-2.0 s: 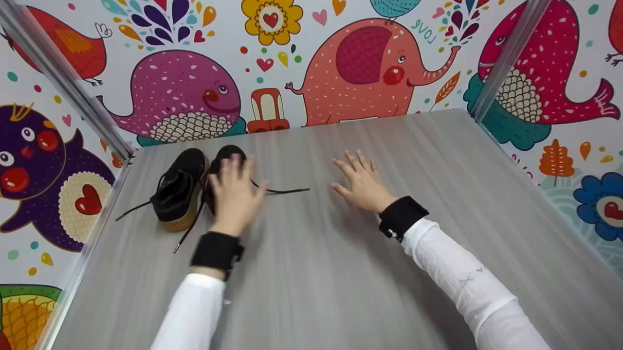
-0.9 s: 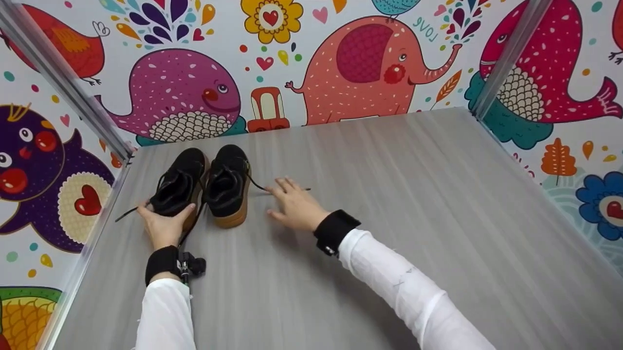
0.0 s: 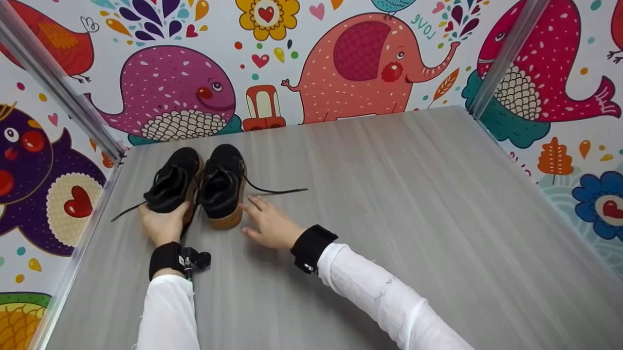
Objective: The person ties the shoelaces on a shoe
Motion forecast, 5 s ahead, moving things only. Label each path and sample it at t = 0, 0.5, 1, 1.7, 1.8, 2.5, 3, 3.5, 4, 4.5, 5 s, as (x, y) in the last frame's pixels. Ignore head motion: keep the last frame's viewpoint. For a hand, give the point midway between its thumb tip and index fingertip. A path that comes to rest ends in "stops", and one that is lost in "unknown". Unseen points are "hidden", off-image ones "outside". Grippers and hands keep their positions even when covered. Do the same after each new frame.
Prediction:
black shoe with tan sole: (174, 183) (169, 182) (177, 159) (224, 139) (235, 140) (299, 164) (339, 180) (330, 209) (330, 230) (331, 243) (332, 249)
black shoelace: (178, 169) (173, 165) (184, 140) (235, 114) (246, 114) (299, 137) (337, 155) (326, 186) (327, 209) (329, 222) (329, 229)
left hand: (167, 203) (160, 201) (167, 182) (216, 170) (226, 172) (306, 201) (343, 235) (334, 259) (332, 270) (329, 280) (327, 286)
right hand: (241, 221) (230, 226) (218, 223) (247, 165) (255, 162) (316, 173) (363, 191) (349, 220) (345, 241) (347, 255) (347, 264)

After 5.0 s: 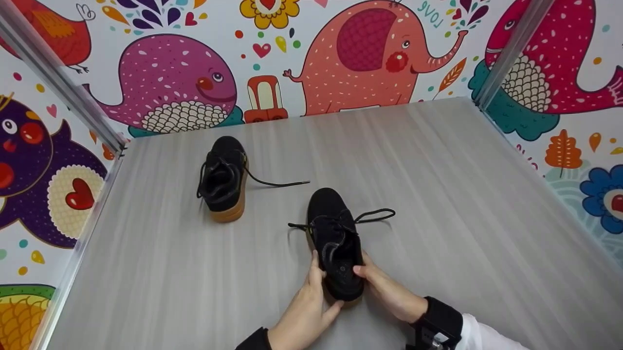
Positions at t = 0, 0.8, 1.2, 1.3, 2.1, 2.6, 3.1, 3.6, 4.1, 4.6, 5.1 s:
black shoelace: (332, 223) (332, 224) (330, 224) (331, 224) (324, 228) (324, 232) (326, 232) (326, 229) (336, 218) (335, 216) (333, 209)
left hand: (329, 280) (292, 234) (300, 230) (299, 230) (266, 221) (265, 239) (304, 271) (297, 242) (309, 210) (314, 203) (318, 183)
right hand: (350, 258) (352, 243) (353, 239) (354, 238) (345, 242) (358, 228) (361, 219) (345, 201) (338, 188) (337, 188) (330, 189)

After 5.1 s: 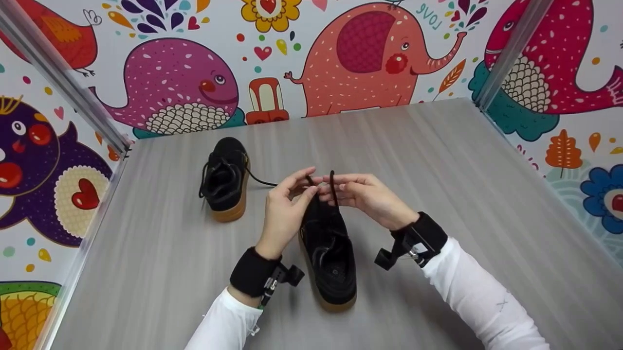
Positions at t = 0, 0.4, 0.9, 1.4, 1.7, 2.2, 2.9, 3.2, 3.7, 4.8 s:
black shoelace: (331, 207) (326, 202) (326, 203) (327, 203) (327, 202) (327, 201) (320, 197) (319, 203) (315, 214) (316, 215)
left hand: (316, 182) (332, 175) (337, 171) (331, 179) (323, 184) (318, 196) (277, 199) (271, 218) (281, 242) (287, 242)
right hand: (329, 188) (322, 200) (319, 210) stops

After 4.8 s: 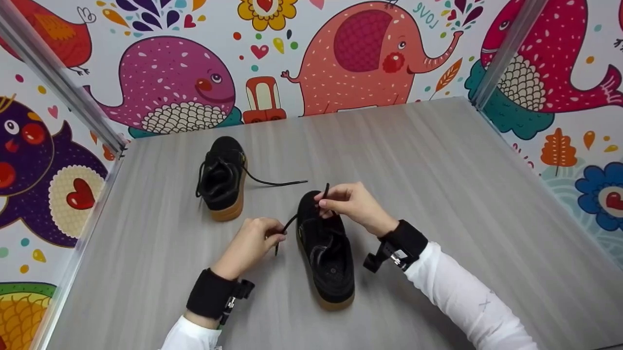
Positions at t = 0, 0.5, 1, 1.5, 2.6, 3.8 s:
left hand: (285, 241) (303, 232) (324, 236) (330, 241) (319, 228) (298, 225)

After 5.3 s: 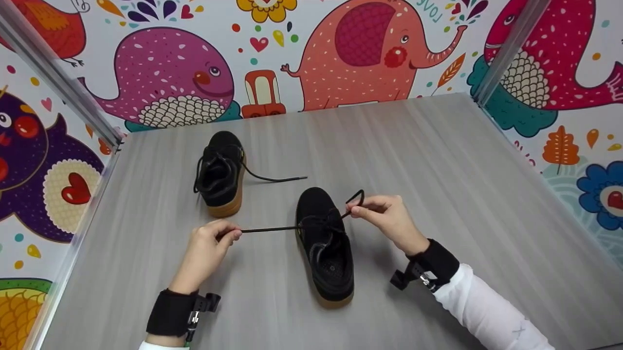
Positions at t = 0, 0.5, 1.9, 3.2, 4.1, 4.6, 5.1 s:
black shoelace: (321, 225) (321, 229) (322, 231) (323, 219) (329, 212) stops
left hand: (241, 237) (230, 246) (281, 251) (307, 228) (326, 217) (329, 213) (331, 212)
right hand: (350, 214) (362, 221) (354, 220) (334, 209) (326, 205) (325, 200) (324, 200)

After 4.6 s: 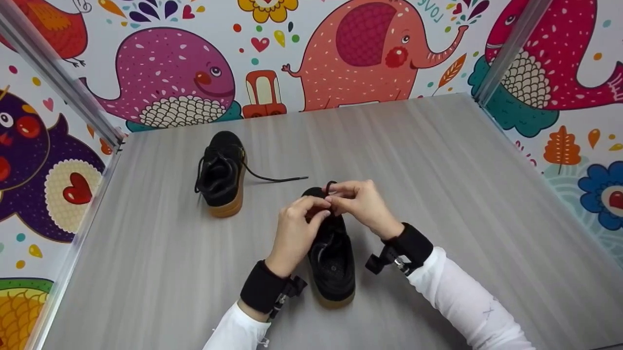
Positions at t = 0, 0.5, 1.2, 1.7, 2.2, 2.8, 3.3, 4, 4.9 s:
black shoelace: (330, 208) (330, 208) (327, 207) (325, 207) (325, 208) (323, 209) (323, 209) (314, 212) (310, 220)
left hand: (331, 213) (332, 212) (327, 209) (329, 208) (326, 210) (327, 210) (322, 209) (291, 212) (280, 236)
right hand: (326, 200) (325, 200) (324, 201) (325, 202) (330, 210) (322, 221) (322, 219) (325, 217) (320, 220)

